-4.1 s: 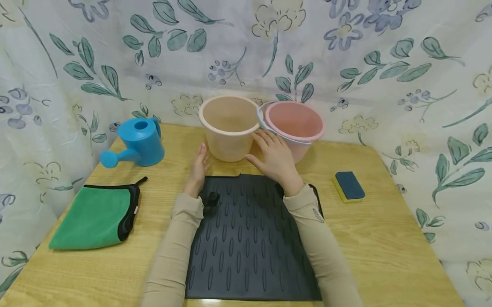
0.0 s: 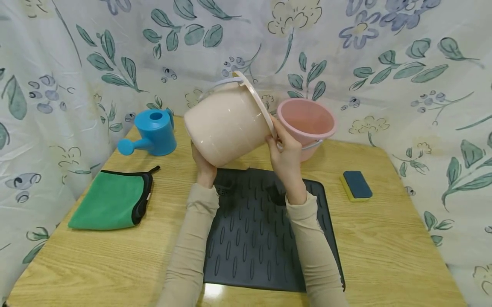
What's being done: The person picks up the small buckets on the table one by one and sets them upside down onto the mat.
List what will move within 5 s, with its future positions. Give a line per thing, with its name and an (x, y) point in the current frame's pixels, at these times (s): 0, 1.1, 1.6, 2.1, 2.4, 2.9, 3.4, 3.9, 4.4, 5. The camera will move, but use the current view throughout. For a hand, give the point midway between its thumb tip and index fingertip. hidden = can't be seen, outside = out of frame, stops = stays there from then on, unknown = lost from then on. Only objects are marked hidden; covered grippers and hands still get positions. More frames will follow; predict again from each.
beige plastic bucket: (229, 122) (266, 135) (271, 143) (256, 154) (248, 163) (240, 177) (224, 195) (223, 197) stops
left hand: (194, 127) (245, 121) (273, 131) (265, 140) (257, 151) (257, 163) (236, 172) (229, 176) (231, 175) (252, 192)
right hand: (262, 126) (284, 156) (275, 171) (263, 185) (256, 195) (243, 211) (224, 234) (223, 244) (236, 244) (294, 209)

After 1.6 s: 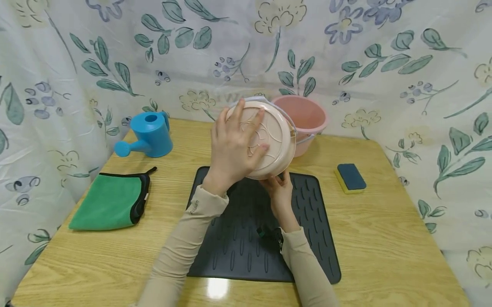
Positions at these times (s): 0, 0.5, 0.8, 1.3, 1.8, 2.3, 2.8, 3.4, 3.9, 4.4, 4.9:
beige plastic bucket: (261, 139) (247, 150) (240, 159) (233, 173) (219, 192) (217, 193) stops
left hand: (260, 126) (253, 135) (246, 145) (246, 158) (227, 168) (221, 172) (222, 171) (241, 185) (277, 160) (275, 150) (267, 140)
right hand: (268, 167) (256, 181) (249, 190) (237, 206) (219, 230) (218, 239) (231, 238) (287, 203) (321, 163) (321, 134) (299, 128)

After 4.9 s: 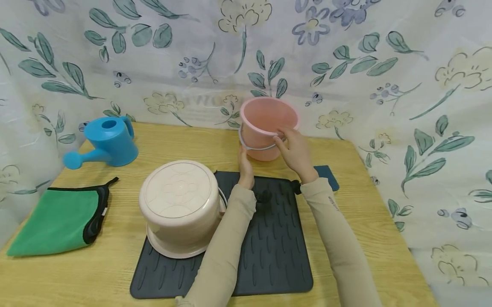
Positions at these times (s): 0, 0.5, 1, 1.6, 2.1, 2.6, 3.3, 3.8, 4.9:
pink plastic bucket: (268, 129) (268, 128) (269, 128) (274, 124) (275, 126) (280, 124) (293, 117) (337, 134) (312, 171)
left hand: (238, 143) (235, 139) (234, 137) (242, 133) (241, 135) unknown
right hand: (270, 131) (263, 135) (264, 136) (271, 127) (277, 123) (283, 124) (325, 138) (362, 161) (322, 188)

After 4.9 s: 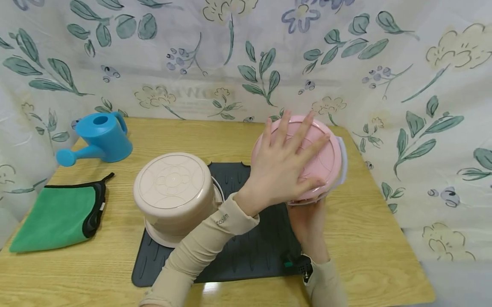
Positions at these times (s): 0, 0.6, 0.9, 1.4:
pink plastic bucket: (300, 160) (267, 178) stops
left hand: (321, 158) (293, 181) (293, 185) (290, 185)
right hand: (311, 177) (289, 200) (280, 208) (281, 222)

